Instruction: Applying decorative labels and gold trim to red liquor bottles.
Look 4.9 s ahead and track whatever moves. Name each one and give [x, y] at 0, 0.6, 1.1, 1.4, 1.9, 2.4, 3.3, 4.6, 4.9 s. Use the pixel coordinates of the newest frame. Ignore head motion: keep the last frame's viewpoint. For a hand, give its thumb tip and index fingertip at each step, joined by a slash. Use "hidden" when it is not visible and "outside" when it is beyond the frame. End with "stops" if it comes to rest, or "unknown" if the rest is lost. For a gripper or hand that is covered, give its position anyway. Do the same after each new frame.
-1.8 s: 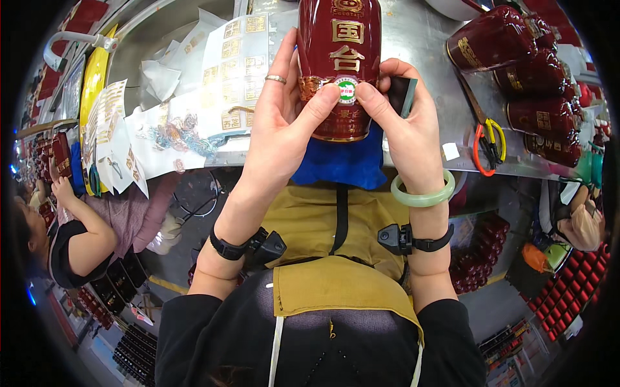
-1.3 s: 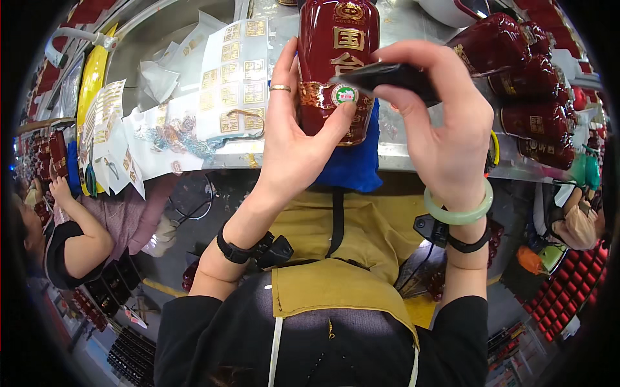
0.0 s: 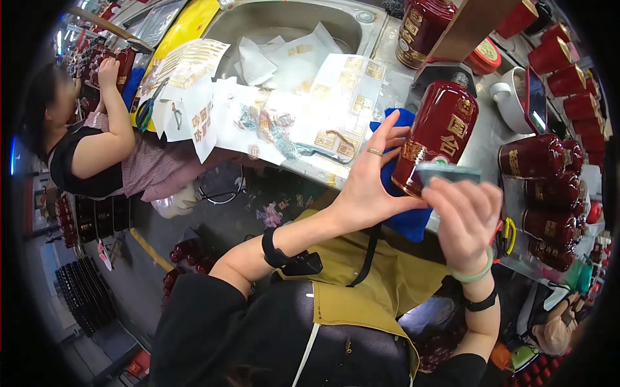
dark rubber squeegee: [449, 174] [446, 178] [453, 135] [493, 138] [467, 170] [462, 162] [435, 162] [441, 177] [454, 155]
left hand: [422, 203]/[394, 111] [416, 203]/[389, 107] [415, 202]/[390, 107] [417, 197]/[393, 99] [440, 147]/[413, 99] [426, 141]/[405, 95] [411, 201]/[384, 107] stops
right hand: [435, 210]/[432, 191] [443, 189]/[451, 171] [463, 147]/[465, 127] [498, 135]/[497, 115] [441, 156]/[457, 149] [439, 154]/[451, 140] [445, 172]/[448, 149] [446, 189]/[453, 173] [454, 185]/[460, 166]

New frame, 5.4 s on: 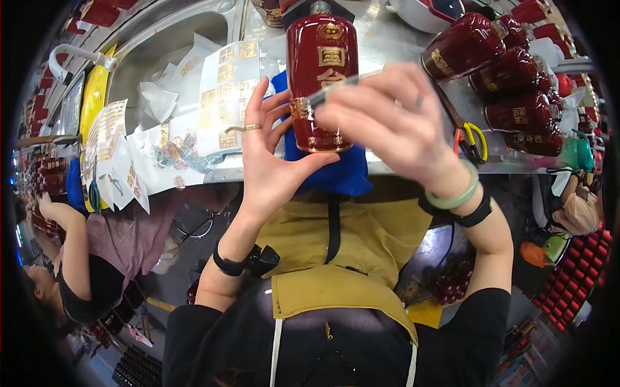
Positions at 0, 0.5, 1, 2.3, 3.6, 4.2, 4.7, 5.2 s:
red liquor bottle with gold lettering: [323, 79] [324, 80] [323, 80] [323, 80] [473, 266] [421, 245] [384, 270] hidden
dark rubber squeegee: [331, 93] [362, 67] [391, 44] [337, 164] hidden hidden hidden hidden
left hand: [337, 158]/[266, 79] [334, 155]/[268, 78] [337, 149]/[272, 67] [293, 73]/[285, 60] [468, 279]/[471, 222] [419, 230]/[439, 204] [394, 206]/[413, 188] [468, 69]/outside
right hand: [351, 125]/[338, 111] [353, 141]/[339, 126] [401, 42]/[389, 21] [358, 182]/[344, 181] [517, 260]/[503, 248] [425, 253]/[426, 254] [382, 268]/[382, 270] [419, 264]/[420, 264]

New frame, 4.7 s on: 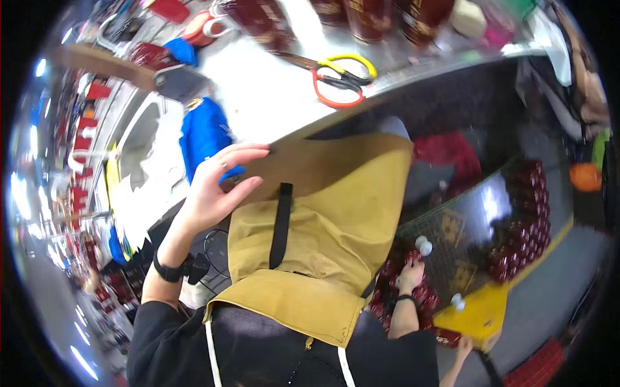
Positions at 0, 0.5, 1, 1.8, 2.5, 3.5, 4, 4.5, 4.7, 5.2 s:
red liquor bottle with gold lettering: [260, 19] [247, 10] [190, 69] [177, 127] [182, 120] [178, 121] stops
dark rubber squeegee: hidden hidden [357, 174] [190, 149] [204, 139] [200, 144] [200, 146] [201, 146] [198, 139] [193, 113]
left hand: [252, 180]/[261, 155] [269, 21]/outside [170, 58]/[193, 43] [157, 116]/[185, 110] [171, 142]/[176, 115] [172, 134]/[175, 112] [169, 135]/[174, 114] [172, 135]/[175, 113] [171, 145]/[175, 117] [190, 154]/[168, 130]
right hand: [409, 259]/[413, 261] [438, 240]/[441, 240] [338, 163]/[337, 140] [192, 175]/[178, 109] [210, 154]/[190, 102] [209, 155]/[186, 108] [210, 156]/[184, 108] [211, 157]/[187, 109] [204, 160]/[185, 106] [178, 133]/[189, 97]

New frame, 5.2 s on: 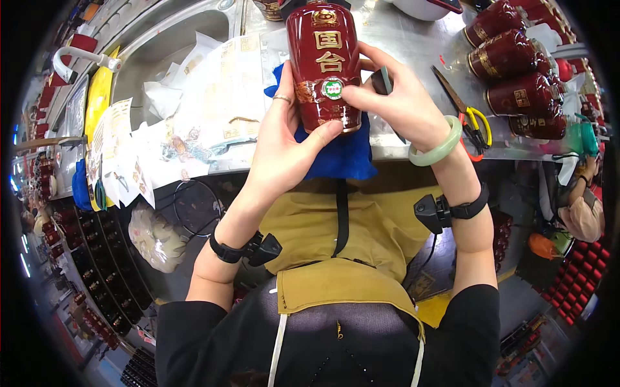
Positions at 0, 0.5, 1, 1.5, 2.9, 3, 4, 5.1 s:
dark rubber squeegee: [384, 85] [385, 99] [388, 92] [389, 81] [414, 104] stops
large white printed decal sheet: [189, 66] [189, 66] [189, 66] [189, 66] [203, 78] [205, 76] [134, 70] [140, 59]
left hand: [338, 124]/[288, 63] [340, 123]/[287, 62] [340, 124]/[288, 63] [353, 127]/[299, 63] [172, 104]/[187, 85] [172, 106]/[188, 87] [103, 77]/[107, 73] [112, 81]/[112, 69]
right hand: [346, 92]/[351, 47] [343, 89]/[351, 49] [348, 83]/[351, 47] [342, 77]/[363, 49] [410, 126]/[413, 113] [410, 127]/[410, 114] [403, 128]/[399, 123] [441, 138]/[441, 119]

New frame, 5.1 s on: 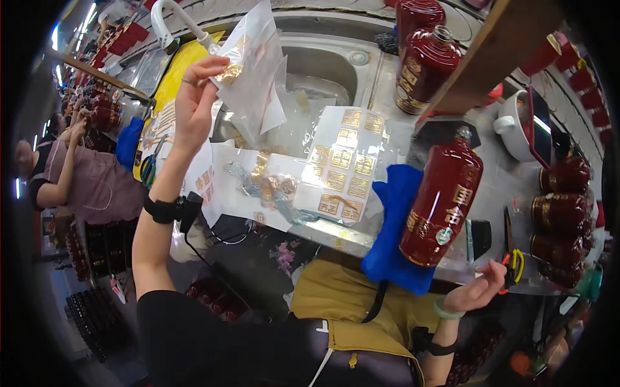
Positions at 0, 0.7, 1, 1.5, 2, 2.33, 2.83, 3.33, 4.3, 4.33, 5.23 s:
large white printed decal sheet: [252, 73] [260, 79] [255, 72] [251, 80] [247, 83] [245, 84] [253, 99] [259, 105] [227, 82] [224, 80] [139, 69]
small gold square decal: hidden hidden hidden [262, 117] [263, 112] [294, 107] [327, 120] [361, 130] [438, 46] [439, 45] hidden
left hand: [214, 82]/[220, 70] [207, 105]/[209, 93] [194, 111]/[211, 98] [252, 113]/[216, 82] [219, 108]/[224, 87] [208, 97]/[217, 85] [200, 88]/[207, 77] [185, 76]/[193, 63] [102, 87]/[106, 63] [98, 88]/[103, 64] unknown
right hand: [486, 279]/[491, 261] [255, 84]/[288, 80] [255, 81]/[267, 79] [240, 107]/[249, 98] [241, 102]/[249, 96] [273, 98]/[281, 90] [307, 104]/[313, 103] [340, 103]/[346, 102] [375, 5]/[368, 3] [376, 3]/[366, 2] outside

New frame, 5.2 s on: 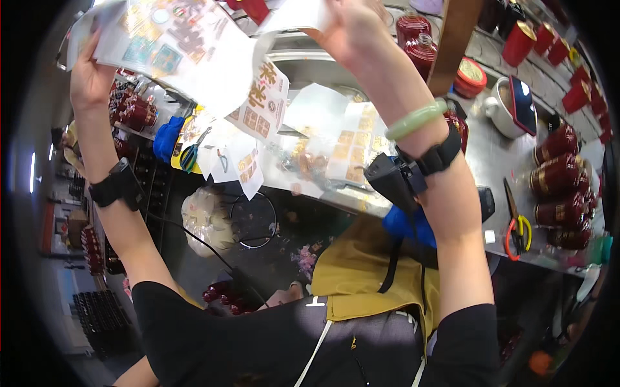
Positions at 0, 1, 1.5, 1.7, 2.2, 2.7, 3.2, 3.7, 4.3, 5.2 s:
large white printed decal sheet: [208, 63] [182, 84] [185, 98] [169, 99] [162, 144] [172, 206] [243, 239] hidden hidden [319, 186]
small gold square decal: hidden hidden [317, 126] [311, 136] [292, 164] [271, 196] [264, 245] [298, 235] hidden hidden
left hand: [93, 43]/[104, 22] [67, 60]/[77, 44] [62, 60]/[73, 38] unknown
right hand: outside/[307, 0] [266, 11]/[262, 15] [282, 108]/[272, 111] [269, 114]/[251, 116] [251, 148]/[247, 137] [227, 210]/[224, 194] [246, 248]/[248, 249] [279, 225]/[280, 209] [305, 221]/[307, 204] [345, 248]/[348, 235]

